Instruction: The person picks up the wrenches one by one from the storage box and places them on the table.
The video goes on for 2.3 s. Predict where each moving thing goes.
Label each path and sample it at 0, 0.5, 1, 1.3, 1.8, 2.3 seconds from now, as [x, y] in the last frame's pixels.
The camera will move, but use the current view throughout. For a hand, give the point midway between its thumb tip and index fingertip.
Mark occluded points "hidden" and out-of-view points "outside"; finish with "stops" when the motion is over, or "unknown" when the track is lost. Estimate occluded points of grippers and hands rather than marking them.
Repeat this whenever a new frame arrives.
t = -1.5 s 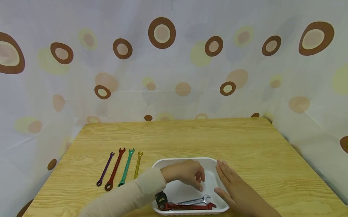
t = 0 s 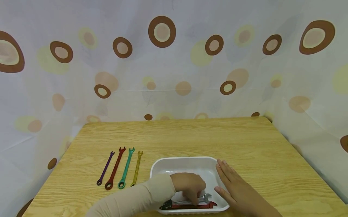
silver open-end wrench: [189, 201] [189, 201] [191, 201] [192, 200] [193, 188] [185, 171]
left hand: [198, 197] [199, 197] [201, 198] [202, 196] [203, 184] [198, 163]

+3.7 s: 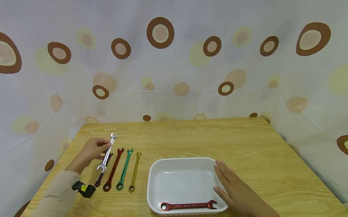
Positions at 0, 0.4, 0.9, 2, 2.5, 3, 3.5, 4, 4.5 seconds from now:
silver open-end wrench: [108, 153] [98, 162] [96, 168] stops
left hand: [118, 143] [109, 151] [106, 158] [105, 159] [105, 159] [104, 161] [124, 141] [166, 144] [198, 166]

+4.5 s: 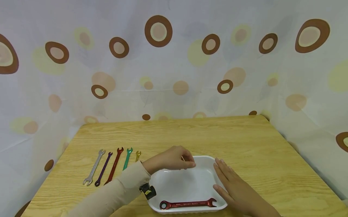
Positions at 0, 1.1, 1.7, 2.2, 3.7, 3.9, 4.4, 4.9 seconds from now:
red ratchet wrench: [188, 204] [188, 204] [189, 204] [189, 202] [179, 161] [163, 152] [108, 151] [82, 162]
left hand: [197, 164] [200, 200] [199, 200] [202, 199] [189, 155] [173, 144] [121, 139] [96, 150]

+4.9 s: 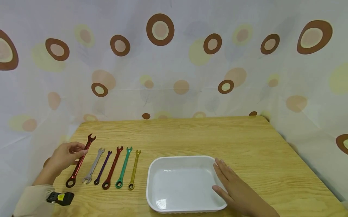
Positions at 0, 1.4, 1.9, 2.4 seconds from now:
left hand: [96, 148] [99, 153] [97, 156] [97, 157]

